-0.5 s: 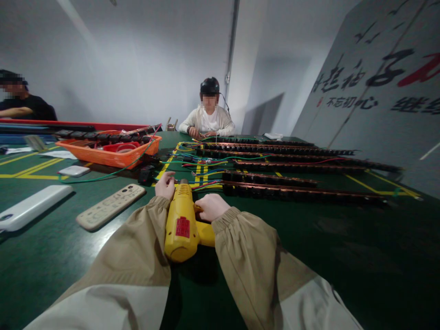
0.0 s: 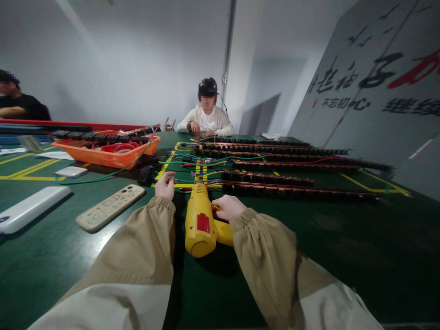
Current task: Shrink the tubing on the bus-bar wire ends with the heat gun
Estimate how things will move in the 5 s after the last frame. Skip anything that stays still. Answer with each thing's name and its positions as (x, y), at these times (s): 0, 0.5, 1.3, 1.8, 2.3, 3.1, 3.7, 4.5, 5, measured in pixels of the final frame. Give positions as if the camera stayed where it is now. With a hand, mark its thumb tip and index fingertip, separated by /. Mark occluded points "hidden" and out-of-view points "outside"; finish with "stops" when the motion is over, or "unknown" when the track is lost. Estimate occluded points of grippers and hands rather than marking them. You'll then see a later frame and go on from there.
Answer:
yellow heat gun: (200, 223) (215, 221) hidden hidden (189, 221) (225, 221) (226, 224) (229, 224) (230, 222)
bundle of colored bus-bar wires: (187, 187) (190, 187) (188, 187) (202, 185) (203, 186) (199, 184) (196, 182) (189, 184) (189, 184)

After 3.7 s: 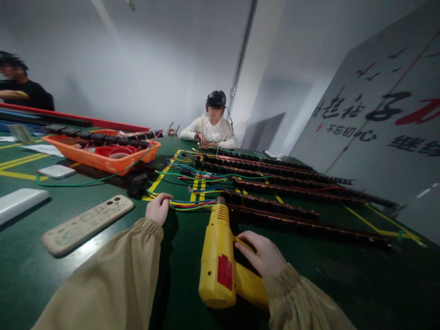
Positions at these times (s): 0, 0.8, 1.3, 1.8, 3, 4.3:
yellow heat gun: (219, 260) (222, 259) (224, 257) (220, 257) (219, 292) (187, 306)
bundle of colored bus-bar wires: (190, 205) (183, 207) (183, 207) (183, 207) (194, 214) (196, 214)
small black block: (138, 187) (138, 187) (138, 187) (136, 186) (165, 214) (171, 217)
left hand: (167, 200)/(173, 199) (132, 197)/(140, 195) (123, 189)/(125, 189) (140, 190)/(135, 184) (176, 218)/(164, 210) (174, 220)/(177, 208)
right hand: (238, 242)/(236, 244) (237, 245)/(237, 250) (237, 246)/(238, 252) (236, 246)/(234, 246) outside/(239, 273) outside/(209, 287)

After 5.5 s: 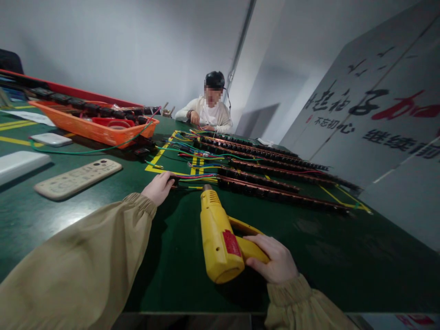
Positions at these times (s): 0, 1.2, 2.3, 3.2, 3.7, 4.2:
yellow heat gun: (221, 238) (194, 247) (214, 236) (182, 253) (205, 237) (209, 230)
right hand: (244, 260)/(242, 240) (213, 270)/(226, 255) (234, 253)/(241, 247) (204, 278)/(218, 260) (223, 256)/(234, 246) (228, 250)/(237, 243)

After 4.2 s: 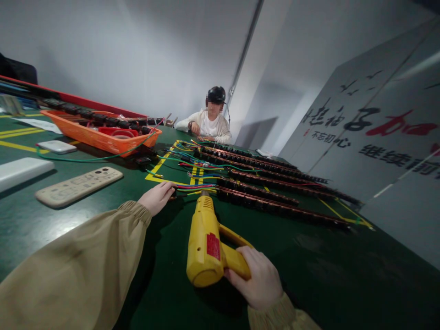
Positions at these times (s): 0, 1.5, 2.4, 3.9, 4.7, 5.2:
yellow heat gun: (207, 243) (203, 254) (204, 250) (202, 246) (192, 255) (185, 267)
right hand: (226, 266)/(235, 258) (226, 276)/(233, 266) (225, 274)/(233, 261) (222, 270)/(231, 260) (214, 286)/(222, 263) (210, 299)/(220, 273)

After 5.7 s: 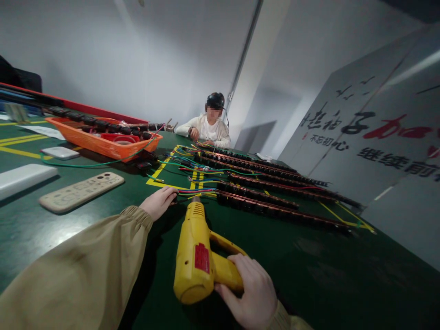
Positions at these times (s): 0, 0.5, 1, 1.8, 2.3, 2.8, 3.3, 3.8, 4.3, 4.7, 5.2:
yellow heat gun: (196, 254) (199, 247) (190, 263) (197, 253) (199, 249) (187, 273) (192, 264) (200, 247) (193, 258) (186, 273) (189, 269)
right hand: (217, 282)/(226, 265) (222, 275)/(228, 260) (220, 296)/(220, 268) (222, 283)/(226, 263) (221, 279)/(228, 260) (212, 305)/(222, 277) (217, 292)/(223, 269) (221, 277)/(228, 259) (215, 291)/(225, 267) (210, 307)/(221, 278) (214, 295)/(223, 274)

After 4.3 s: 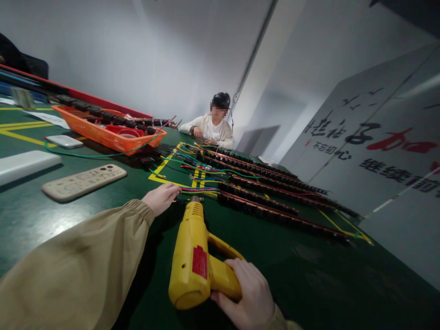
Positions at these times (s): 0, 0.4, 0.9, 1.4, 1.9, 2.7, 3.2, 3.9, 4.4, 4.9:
yellow heat gun: (192, 257) (184, 271) (188, 267) (197, 249) (192, 253) (184, 269) (198, 245) (198, 243) (181, 271) (179, 273)
right hand: (212, 290)/(223, 267) (207, 307)/(219, 278) (211, 295)/(221, 274) (218, 278)/(226, 263) (215, 285)/(222, 265) (210, 299)/(218, 275) (218, 275)/(225, 260) (218, 274)/(226, 259) (206, 304)/(216, 276) (205, 305)/(214, 278)

